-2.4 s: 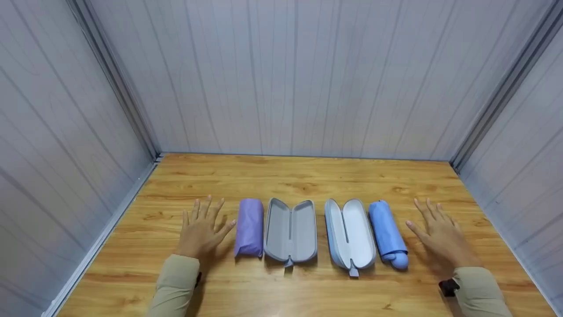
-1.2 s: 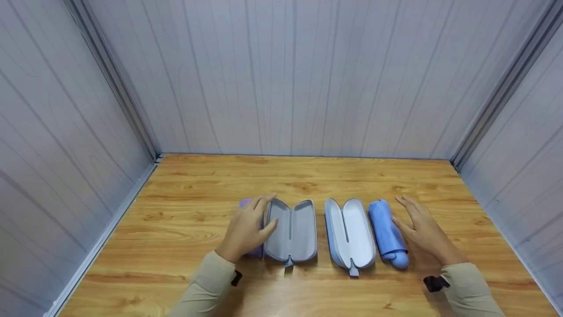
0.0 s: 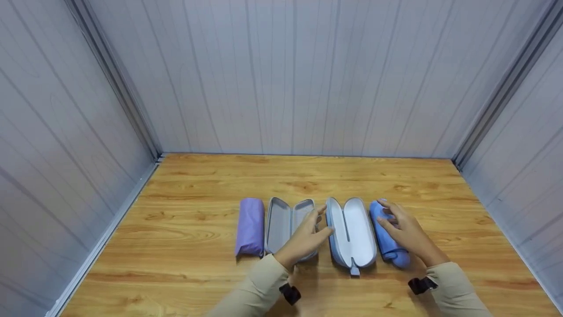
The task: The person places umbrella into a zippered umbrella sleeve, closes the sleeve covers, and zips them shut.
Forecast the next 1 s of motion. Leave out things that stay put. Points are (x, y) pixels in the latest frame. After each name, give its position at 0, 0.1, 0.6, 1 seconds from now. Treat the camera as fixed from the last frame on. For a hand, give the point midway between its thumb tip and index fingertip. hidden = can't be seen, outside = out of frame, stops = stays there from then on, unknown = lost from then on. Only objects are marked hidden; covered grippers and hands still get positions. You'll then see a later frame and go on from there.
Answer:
left hand: (328, 213) (330, 213) (339, 216) (337, 218)
right hand: (374, 208) (373, 208) (366, 210) (364, 213)

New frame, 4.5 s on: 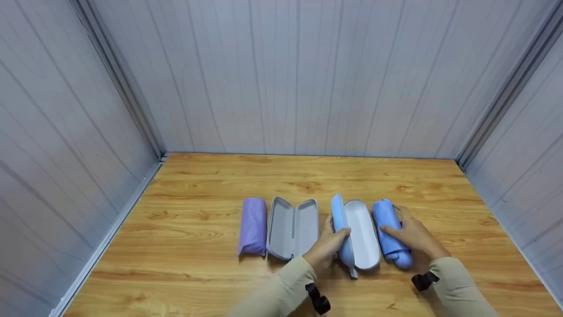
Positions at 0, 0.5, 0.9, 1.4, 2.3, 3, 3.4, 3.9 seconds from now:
folded blue umbrella: (391, 233) (391, 233) (391, 228) (382, 222) (367, 226) (365, 231) stops
right hand: (384, 213) (385, 213) (386, 206) (377, 200) (362, 204) (357, 209) (357, 212) (363, 210)

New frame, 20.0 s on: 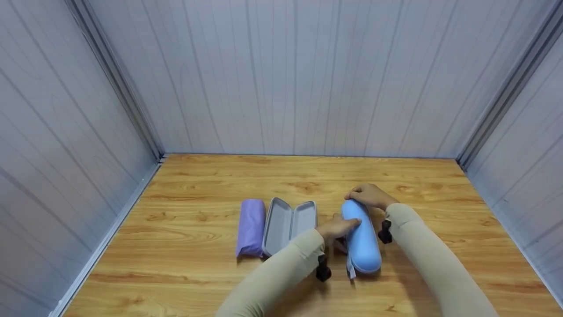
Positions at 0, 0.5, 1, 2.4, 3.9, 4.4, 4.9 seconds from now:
right hand: (344, 194) (347, 197) (346, 197) (353, 198) (357, 200) (360, 202) (362, 204)

